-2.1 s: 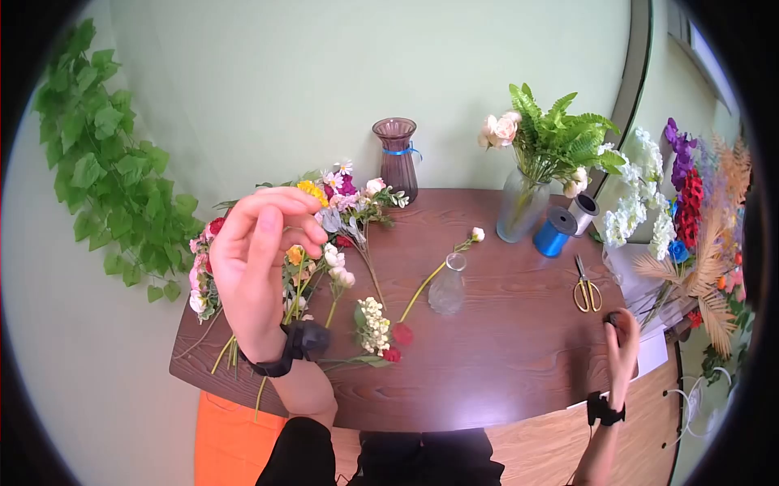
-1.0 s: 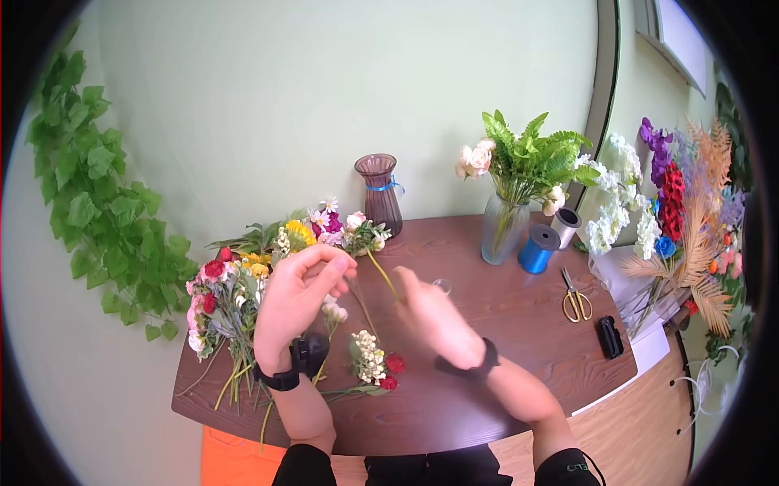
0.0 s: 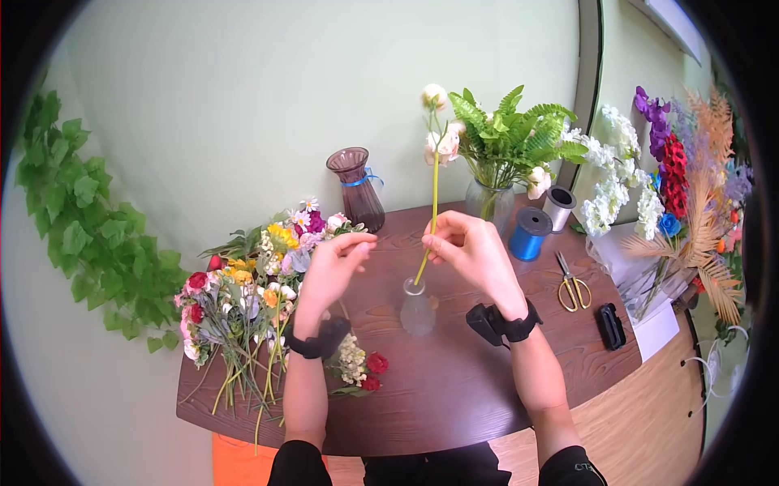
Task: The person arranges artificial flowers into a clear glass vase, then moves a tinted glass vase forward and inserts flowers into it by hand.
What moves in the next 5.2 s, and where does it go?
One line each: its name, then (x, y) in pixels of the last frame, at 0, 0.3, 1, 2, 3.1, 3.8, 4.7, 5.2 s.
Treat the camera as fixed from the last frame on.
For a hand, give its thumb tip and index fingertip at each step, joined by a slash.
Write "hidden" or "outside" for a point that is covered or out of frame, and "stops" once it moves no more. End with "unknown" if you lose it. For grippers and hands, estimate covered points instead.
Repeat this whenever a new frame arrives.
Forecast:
single white bud stem: (436, 176) (407, 212) (415, 243) (425, 238) (420, 256) hidden hidden hidden
pink rose and lilac bouquet: (319, 247) (319, 247) (316, 251) (262, 180) (379, 206) (387, 232) (392, 241) (392, 244)
cream ranunculus stem: (307, 315) (307, 315) hidden hidden hidden hidden (284, 247) (226, 302)
left hand: (367, 245)/(373, 235) (310, 262)/(312, 264) (344, 290)/(326, 284) (335, 221)/(337, 207) (410, 271)/(408, 267) (332, 294)/(338, 278) (276, 262)/(278, 256) (254, 307)/(230, 263)
right hand: (429, 239)/(431, 235) (418, 267)/(418, 260) (413, 269)/(417, 265) (422, 260)/(421, 257) (422, 256)/(423, 247) (418, 285)/(425, 270) (425, 284)/(425, 258) (451, 331)/(448, 318)

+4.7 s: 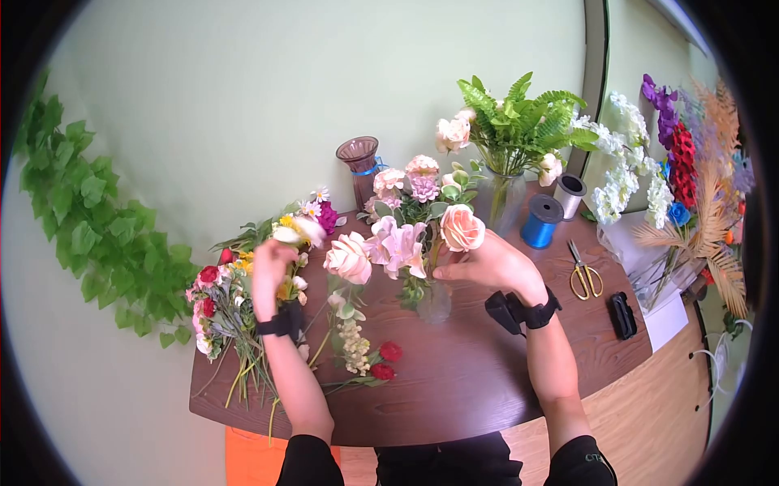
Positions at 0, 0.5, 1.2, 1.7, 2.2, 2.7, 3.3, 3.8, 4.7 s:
pink rose and lilac bouquet: (405, 228) (407, 230) (407, 230) (395, 238) (410, 239) (403, 244) (414, 237) stops
cream ranunculus stem: (296, 238) (241, 291) (421, 120) (421, 137) (404, 152) (445, 183) (478, 211) (480, 209) (475, 214)
single red flower with leaf: hidden hidden hidden hidden hidden hidden hidden (351, 271) (235, 208)
left hand: (287, 253)/(289, 247) (269, 297)/(244, 253) (307, 267)/(313, 259) (370, 301)/(385, 276) (407, 308)/(420, 286) (411, 300)/(424, 282) (369, 272)/(374, 256) (321, 307)/(319, 304) (300, 224)/(302, 216)
right hand: (439, 271)/(439, 245) (468, 317)/(464, 304) (453, 225)/(457, 221) (452, 235)/(459, 230) (456, 232)/(457, 224) (436, 258)/(436, 248) (462, 263)/(442, 226) (445, 276)/(439, 252) (443, 279)/(426, 247)

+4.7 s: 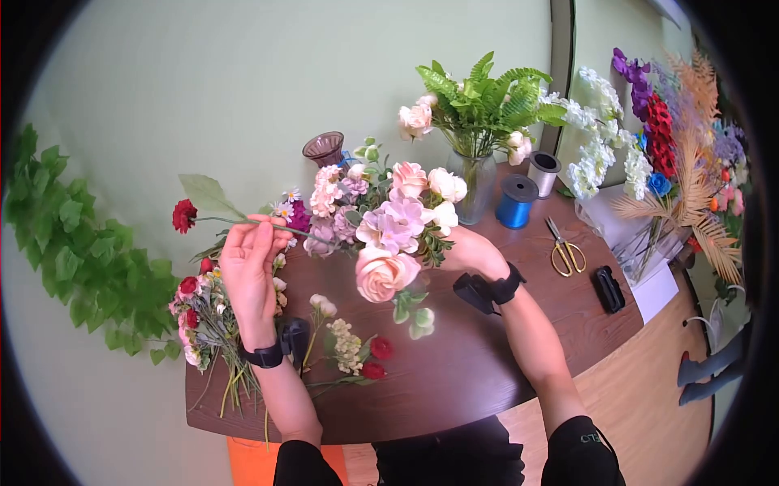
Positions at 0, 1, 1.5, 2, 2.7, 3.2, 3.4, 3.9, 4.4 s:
small clear glass vase: (407, 287) (407, 287) (407, 287) (407, 287) (425, 247) (429, 265) stops
purple glass vase with blue ribbon: (327, 156) (327, 156) (327, 156) (327, 156) (327, 156) (327, 156) (327, 156) (333, 171) (329, 214)
pink rose and lilac bouquet: (380, 222) (371, 221) (378, 217) (384, 213) (406, 171) (415, 189) (423, 185) stops
cream ranunculus stem: (444, 199) (441, 209) (458, 230) (454, 241) (463, 212) (475, 227) (485, 227) stops
single red flower with leaf: (207, 216) (230, 241) (295, 217) (325, 223) (356, 168) (365, 186) (371, 185) stops
left hand: (266, 225)/(268, 218) (316, 243)/(319, 231) (350, 246)/(350, 236) (351, 257)/(352, 244) (347, 246)/(350, 246) (313, 249)/(321, 252) (313, 223)/(316, 223) (350, 171)/(331, 162) (346, 217)/(327, 203)
right hand: (417, 267)/(397, 236) (412, 263)/(396, 238) (418, 259)/(406, 241) (413, 260)/(407, 242) (416, 232)/(418, 211) (425, 250)/(429, 227) (431, 251)/(434, 229) (452, 259)/(447, 232) (506, 306)/(499, 283)

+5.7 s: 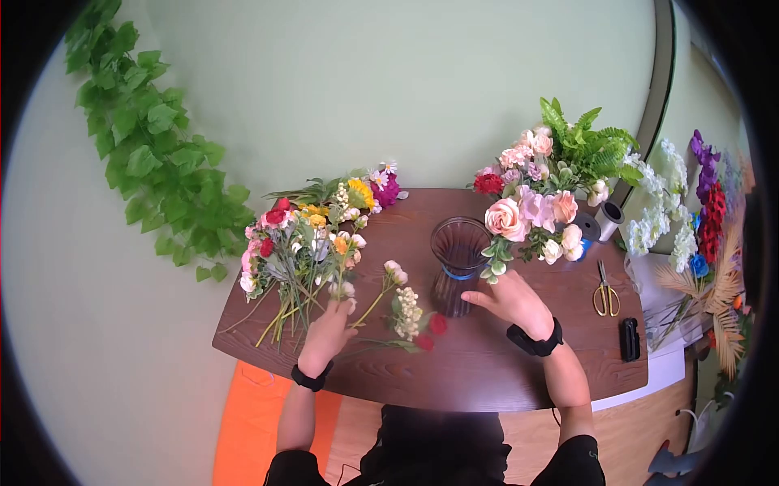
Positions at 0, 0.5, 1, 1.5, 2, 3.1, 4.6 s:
pale pink ranunculus stem: (389, 281) (392, 283) (359, 234) (314, 186) (327, 141) (394, 224) (413, 251)
white berry sprig: (407, 312) (404, 310) (386, 274) (351, 194) (414, 114) (479, 174) (439, 205)
red carnation stem: (419, 338) (419, 338) (419, 338) (419, 338) (419, 338) (419, 338) (335, 281)
left hand: (353, 332)/(349, 304) (353, 329)/(349, 324) (325, 294)/(323, 286) (332, 259)/(333, 252) (414, 203)/(413, 195) (432, 246)/(428, 236) (327, 335)/(322, 332)
right hand: (471, 297)/(476, 277) (452, 299)/(463, 262) (446, 304)/(461, 274) (448, 303)/(463, 275) (448, 303)/(458, 273) (445, 303)/(462, 280) (446, 303)/(456, 271)

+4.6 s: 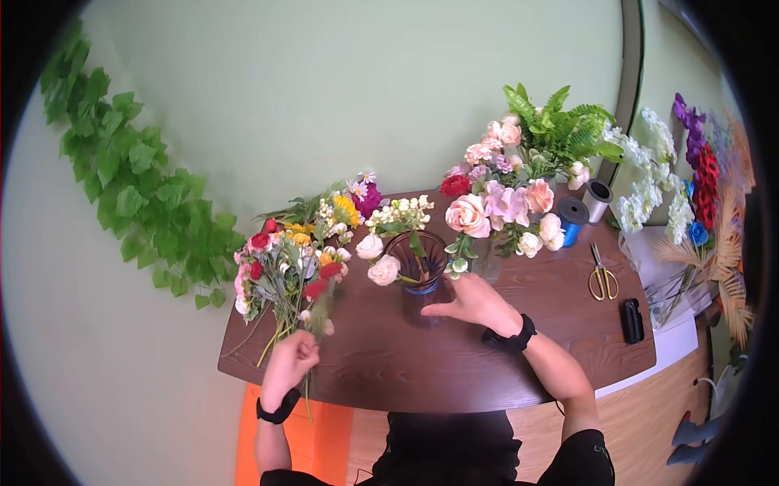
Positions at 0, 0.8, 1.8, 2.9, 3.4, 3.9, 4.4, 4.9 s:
red carnation stem: (320, 298) (286, 156) (405, 226) stops
red two-bloom daisy stem: (258, 256) (258, 256) (255, 258) (136, 252) (289, 133) (383, 187) (385, 285) (385, 285)
left hand: (317, 351)/(312, 348) (370, 220)/(368, 214) (285, 285)/(283, 283) (215, 260)/(227, 259) (365, 212)/(372, 212) (373, 232)/(378, 230) (285, 283)/(290, 284) (303, 318)/(294, 316)
right hand: (430, 308)/(438, 274) (430, 311)/(443, 275) (429, 310)/(436, 273) (428, 308)/(435, 272) (430, 311)/(439, 268) (430, 308)/(435, 268) (430, 309)/(436, 274) (430, 307)/(448, 289)

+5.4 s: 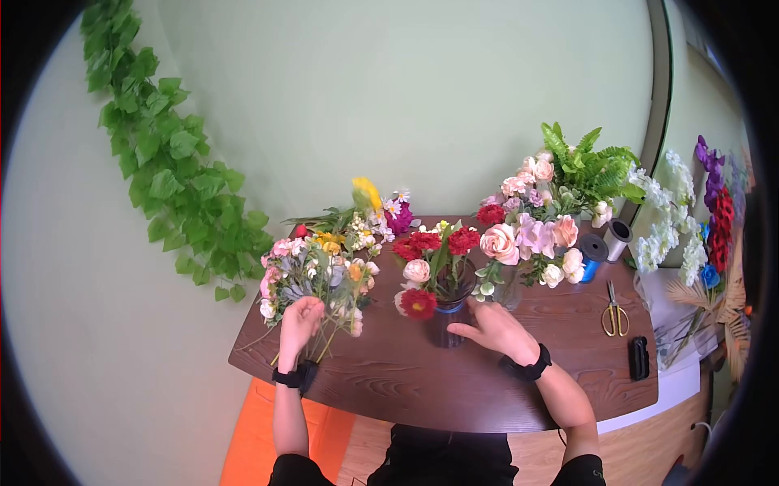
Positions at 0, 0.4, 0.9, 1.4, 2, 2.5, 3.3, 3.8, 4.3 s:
yellow sunflower stem: (366, 194) (281, 75) (195, 71) (317, 139) (346, 205) (346, 205) (346, 205) (346, 205) hidden
pink and white mixed bouquet: (284, 273) (284, 273) (284, 273) (284, 273) (284, 273) (287, 274) (246, 233) (304, 127) (453, 198)
left hand: (320, 305)/(322, 306) (325, 263)/(325, 251) (352, 214)/(353, 204) (334, 239)/(339, 236) (327, 266)/(330, 267) (329, 299)/(314, 317) (293, 239)/(302, 252) (347, 190)/(358, 211) (429, 265)/(428, 242)
right hand: (453, 325)/(465, 301) (457, 326)/(469, 306) (459, 327)/(468, 299) (458, 327)/(466, 298) (456, 326)/(468, 303) (457, 326)/(466, 302) (457, 326)/(470, 302) (459, 326)/(471, 300) (490, 273)/(494, 255)

